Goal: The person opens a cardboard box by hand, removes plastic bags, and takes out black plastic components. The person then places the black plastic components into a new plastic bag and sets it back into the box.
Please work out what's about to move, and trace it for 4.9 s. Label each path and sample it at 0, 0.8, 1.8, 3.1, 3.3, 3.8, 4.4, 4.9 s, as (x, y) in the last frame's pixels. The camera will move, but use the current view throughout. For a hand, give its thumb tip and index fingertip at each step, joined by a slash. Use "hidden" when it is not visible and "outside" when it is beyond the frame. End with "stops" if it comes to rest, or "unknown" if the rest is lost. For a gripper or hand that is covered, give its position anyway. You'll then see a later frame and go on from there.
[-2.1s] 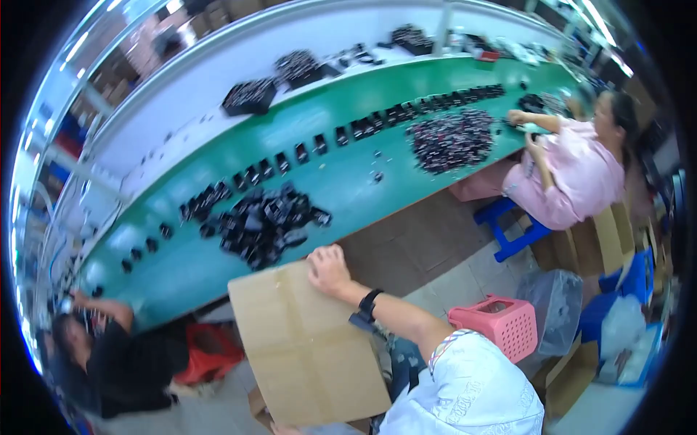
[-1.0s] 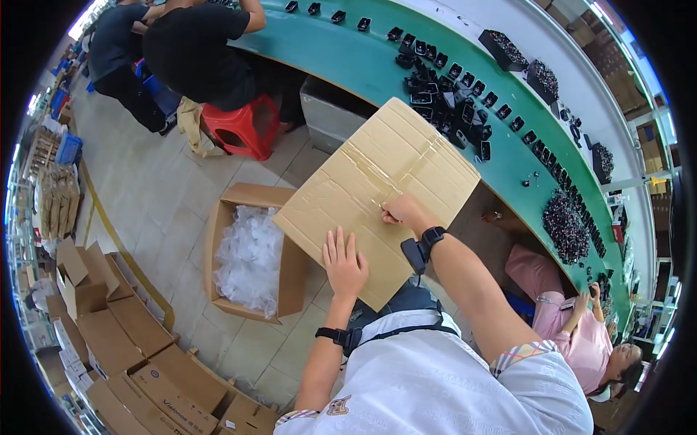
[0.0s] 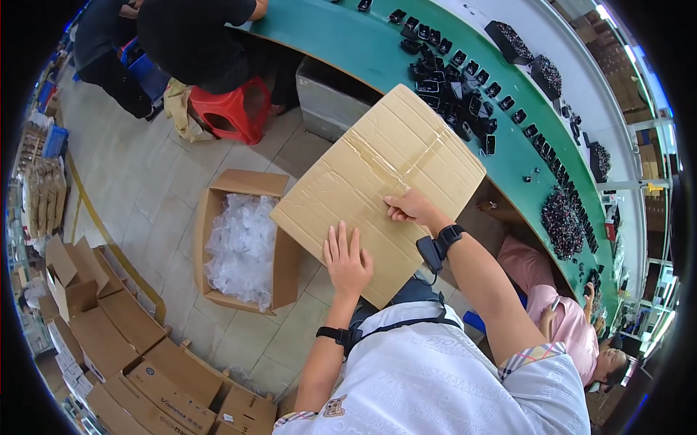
right hand: (385, 198)/(391, 213) (397, 183)/(389, 198) (375, 207)/(379, 194) (407, 198)/(405, 198) (412, 194)/(411, 193) (414, 193)/(410, 190) (431, 174)/(426, 171) (441, 157)/(434, 153)

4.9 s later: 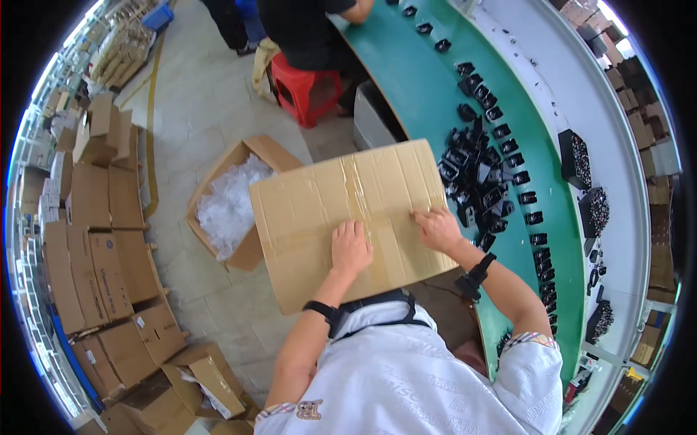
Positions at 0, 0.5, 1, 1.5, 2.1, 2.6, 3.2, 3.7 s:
left hand: (366, 240)/(363, 222) (369, 233)/(361, 223) (393, 225)/(386, 218) (395, 222)/(386, 215) (400, 220)/(391, 213) (399, 218)/(389, 215) (422, 224)/(414, 212) (423, 217)/(412, 212)
right hand: (424, 228)/(421, 221) (393, 221)/(403, 212) (397, 218)/(403, 216) (405, 213)/(406, 205) (438, 203)/(441, 199) (424, 228)/(431, 214) (418, 206)/(425, 204) (434, 197)/(443, 199)

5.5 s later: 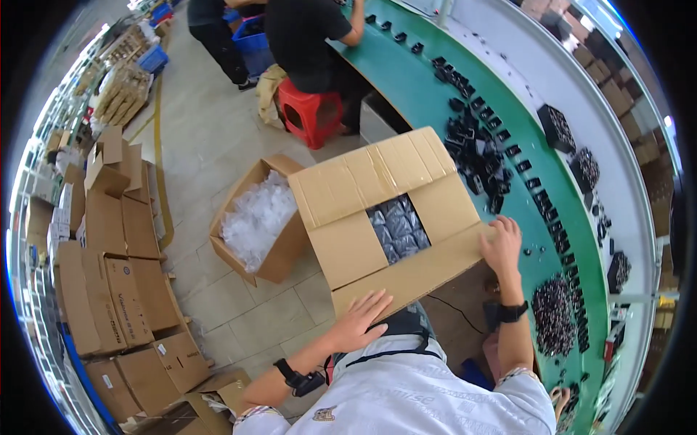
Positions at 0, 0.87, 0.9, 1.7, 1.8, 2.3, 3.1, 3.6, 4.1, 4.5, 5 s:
large brown cardboard box: (387, 223) (390, 213) (386, 213) (387, 210) (387, 208) (394, 207) (394, 206) (391, 212) (392, 221) (394, 228) (395, 232)
left hand: (385, 330)/(388, 297) (369, 260)/(374, 243) (372, 248)/(377, 228) (355, 214)/(371, 183) (352, 215)/(368, 184) (347, 213)/(367, 183) (342, 197)/(358, 168) (361, 203)/(366, 179) (365, 205)/(384, 196) (311, 240)/(319, 238) (309, 222)/(315, 221)
right hand: (483, 235)/(494, 222) (445, 239)/(435, 238) (443, 240)/(437, 238) (453, 187)/(468, 182) (458, 182)/(469, 175) (451, 179)/(451, 186) (308, 230)/(311, 235) (304, 225)/(314, 234) (308, 235)/(316, 237) (307, 238)/(322, 230) (309, 225)/(336, 217)

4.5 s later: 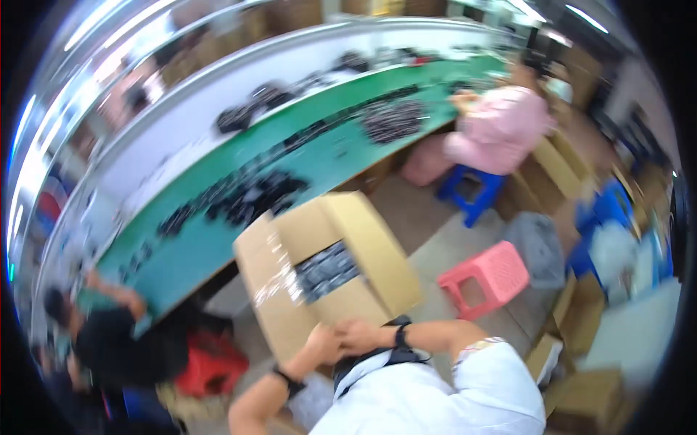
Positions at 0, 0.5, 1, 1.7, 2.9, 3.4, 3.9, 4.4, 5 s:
large brown cardboard box: (323, 275) (326, 275) (326, 274) (324, 274) (327, 275) (326, 273) (323, 275) (313, 284) (311, 291)
left hand: (345, 350)/(341, 344) (327, 356)/(325, 351) (325, 358)/(322, 352) (327, 358)/(321, 354) (331, 357)/(324, 355) (333, 358)/(326, 358) (332, 357)/(333, 351) (340, 352)/(333, 341) (303, 353)/(285, 358)
right hand: (343, 355)/(334, 342) (329, 355)/(319, 330) (329, 358)/(315, 332) (324, 359)/(313, 333) (328, 357)/(316, 337) (333, 359)/(319, 339) (336, 357)/(336, 348) (342, 348)/(340, 352) (339, 350)/(352, 344)

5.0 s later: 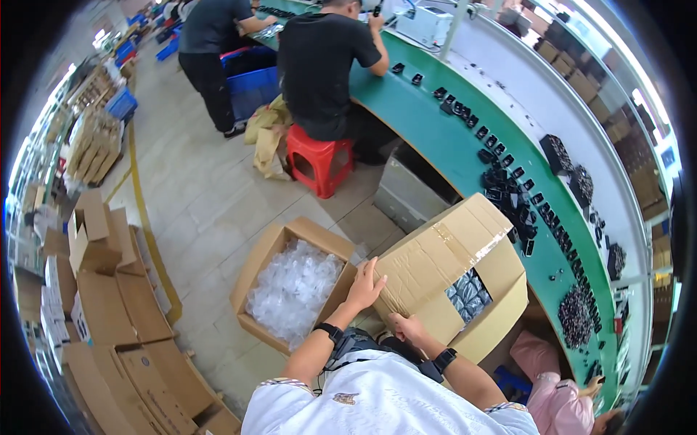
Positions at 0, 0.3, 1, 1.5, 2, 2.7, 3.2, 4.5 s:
large brown cardboard box: (452, 283) (449, 282) (458, 290) (463, 292) (433, 267) (441, 274) (444, 279) (445, 278)
left hand: (384, 278)/(373, 258) (382, 276)/(370, 256) (379, 295)/(366, 284) (396, 287)/(383, 262) (356, 233)/(344, 214) (393, 266)/(375, 240) (385, 273)/(378, 262) (413, 296)/(421, 274)
right hand: (391, 314)/(399, 327) (392, 318)/(399, 330) (393, 307)/(400, 316) (404, 320)/(404, 328) (437, 316)/(440, 318) (453, 207)/(463, 192) (458, 206)/(466, 188) (436, 327)/(453, 315)

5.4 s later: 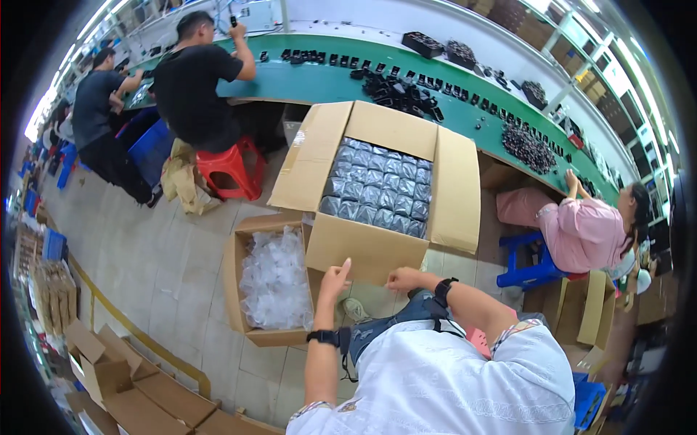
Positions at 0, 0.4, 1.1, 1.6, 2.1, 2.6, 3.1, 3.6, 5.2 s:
large brown cardboard box: (379, 187) (376, 187) (374, 195) (371, 199) (375, 186) (390, 172) (403, 186) (398, 182) (397, 125)
left hand: (345, 262)/(341, 269) (370, 219)/(371, 228) (358, 246)/(357, 251) (347, 248)/(351, 251) (351, 243)/(334, 253) (445, 210)/(433, 204) (481, 215)/(465, 201) (475, 237)/(472, 234) (401, 88)/(390, 81)
right hand: (385, 291)/(390, 287) (401, 257)/(402, 254) (420, 178)/(408, 151) (420, 166)/(405, 144) (431, 125)/(415, 109) (442, 160)/(427, 146) (496, 151)/(488, 155) (523, 80)/(515, 79) (426, 137)/(419, 143)

